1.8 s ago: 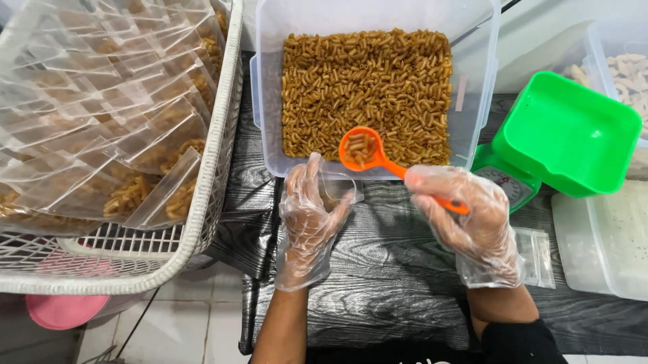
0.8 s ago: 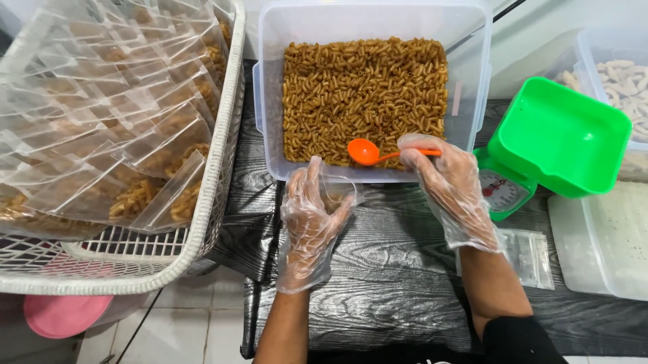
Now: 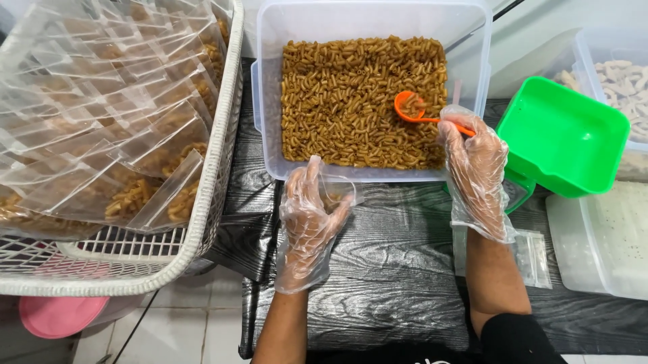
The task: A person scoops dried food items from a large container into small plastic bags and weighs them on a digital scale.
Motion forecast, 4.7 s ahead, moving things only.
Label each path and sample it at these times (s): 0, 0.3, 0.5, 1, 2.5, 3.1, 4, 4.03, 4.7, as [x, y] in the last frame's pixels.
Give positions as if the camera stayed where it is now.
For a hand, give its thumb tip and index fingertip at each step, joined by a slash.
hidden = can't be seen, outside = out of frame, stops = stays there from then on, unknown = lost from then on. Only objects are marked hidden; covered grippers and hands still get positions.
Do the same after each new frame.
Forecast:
orange plastic scoop: [425, 119] [429, 115] [422, 124] [375, 169] [426, 120] [433, 119] [371, 166] [369, 164] [394, 170]
right hand: [440, 120]/[443, 117] [442, 124]/[446, 118] [433, 137]/[437, 128] [406, 214]/[398, 203] [459, 118]/[458, 121] [452, 124]/[454, 122] [412, 215]/[403, 204] [410, 215]/[400, 205] [440, 180]/[447, 168]

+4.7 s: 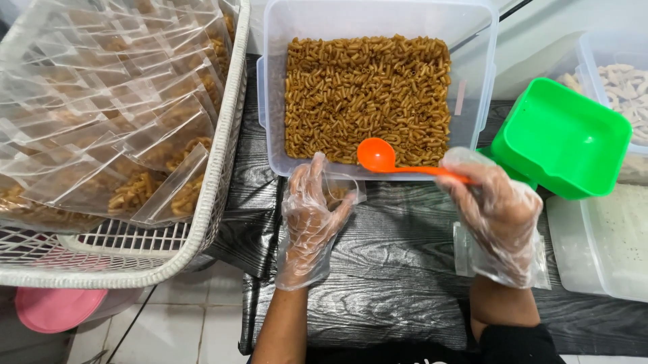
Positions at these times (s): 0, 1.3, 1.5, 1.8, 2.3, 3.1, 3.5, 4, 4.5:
orange plastic scoop: [399, 169] [435, 132] [426, 137] [423, 142] [385, 174] [390, 154] [420, 159] [419, 154] [437, 145]
right hand: [445, 179]/[453, 167] [466, 121]/[466, 127] [462, 127]/[462, 132] [439, 148]/[452, 153] [416, 219]/[420, 213] [413, 233]/[405, 229] [444, 153]/[450, 157] [450, 132]/[451, 137] [461, 125]/[463, 131]

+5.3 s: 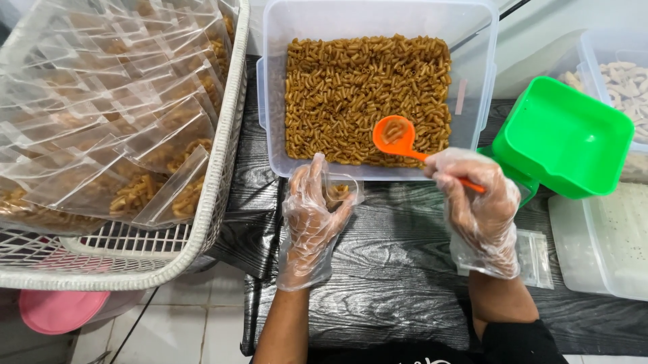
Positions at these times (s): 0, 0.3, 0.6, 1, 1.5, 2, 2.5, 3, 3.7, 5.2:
orange plastic scoop: [413, 154] [387, 171] [381, 173] [374, 168] [372, 169] [372, 170] [406, 160] [417, 151] [437, 142] [398, 162]
right hand: [429, 172]/[438, 171] [404, 208]/[411, 204] [398, 223]/[400, 215] [390, 235]/[388, 235] [389, 237]/[383, 238] [396, 247]/[388, 243] [432, 190]/[434, 185] [448, 135]/[454, 139] [458, 125]/[463, 129] [437, 155]/[447, 156]

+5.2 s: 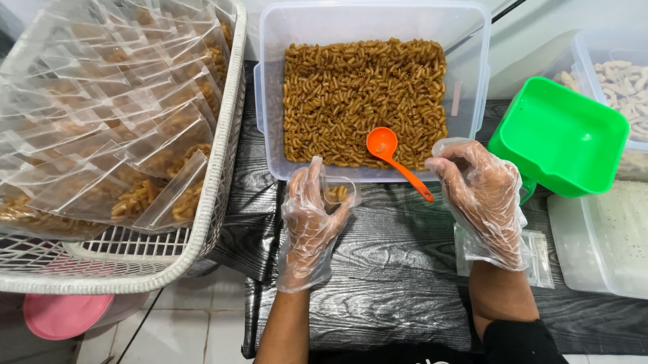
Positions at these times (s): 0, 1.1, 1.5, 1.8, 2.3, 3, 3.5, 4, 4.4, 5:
small clear zip bag of snacks: [338, 193] [353, 210] [371, 224] [374, 225] [371, 220] [377, 218] [382, 213] [392, 214] [393, 221] [396, 221]
left hand: [350, 197]/[316, 157] [376, 228]/[337, 169] [388, 259]/[373, 209] [374, 248]/[361, 218] [354, 236]/[344, 214] [348, 234]/[341, 226] [349, 224]/[322, 213] [351, 227]/[349, 224] [344, 234]/[345, 231] [349, 243]/[347, 244]
right hand: [432, 156]/[441, 157] [372, 210]/[375, 219] [400, 209]/[400, 212] [392, 221]/[404, 223] [395, 221]/[409, 233] [421, 206]/[435, 222] [429, 190]/[437, 207] [442, 189]/[442, 203] [440, 200]/[443, 211] [434, 205]/[448, 219]

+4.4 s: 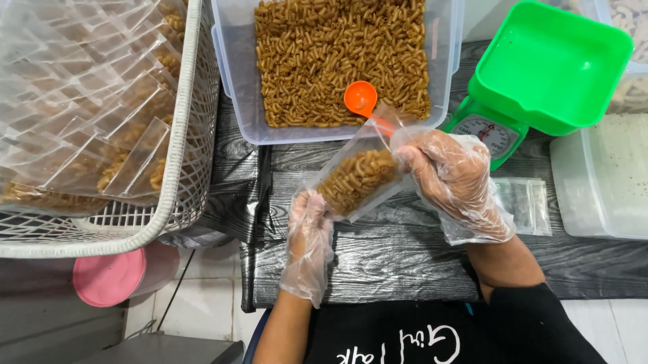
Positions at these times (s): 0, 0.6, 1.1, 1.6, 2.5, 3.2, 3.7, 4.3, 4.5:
small clear zip bag of snacks: [360, 174] [363, 174] [344, 170] [348, 171] [515, 113] [558, 50] [561, 44] stops
left hand: [316, 192]/[317, 188] [321, 200]/[321, 201] [336, 196]/[324, 175] [339, 186]/[333, 170] [474, 112]/[473, 113] [525, 30]/[520, 36] [422, 63]/[418, 55] [371, 189]/[371, 181] [366, 192]/[369, 182]
right hand: [393, 145]/[399, 156] [384, 150]/[400, 164] [341, 170]/[361, 179] [382, 171]/[372, 160] [568, 112]/[561, 123] [618, 44]/[604, 39] [579, 156]/[573, 152] [401, 213]/[399, 209] [395, 207]/[392, 205]

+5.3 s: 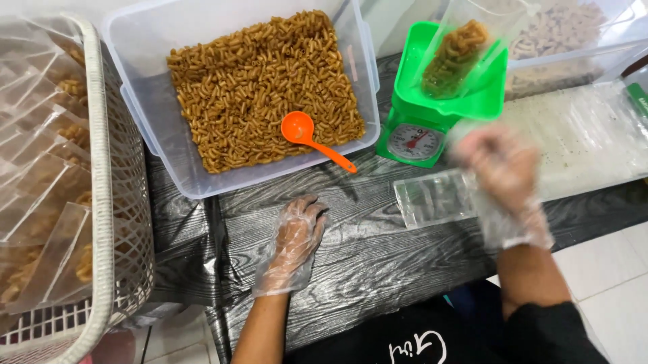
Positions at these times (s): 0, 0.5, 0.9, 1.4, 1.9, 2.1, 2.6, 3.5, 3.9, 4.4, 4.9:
small clear zip bag of snacks: [458, 56] [460, 52] [457, 122] [315, 226] [315, 228] [317, 228] [318, 227] [315, 227] [318, 230] [306, 243] [270, 283]
left hand: [323, 214]/[324, 207] [317, 213]/[319, 206] [319, 230]/[315, 210] [318, 238]/[310, 217] [303, 234]/[303, 229] [304, 233]/[302, 230] [302, 231]/[302, 232] [295, 232]/[295, 231] [295, 231]/[296, 230] [330, 251]/[270, 230] [285, 336]/[256, 249]
right hand: [464, 145]/[465, 150] [518, 15]/[513, 26] [549, 89]/[535, 114] [335, 219]/[334, 215] [328, 213]/[335, 215] [332, 212]/[337, 214] [331, 214]/[335, 218] [333, 213]/[338, 213] [335, 219]/[343, 223] [338, 278]/[301, 252] [272, 252]/[259, 266]

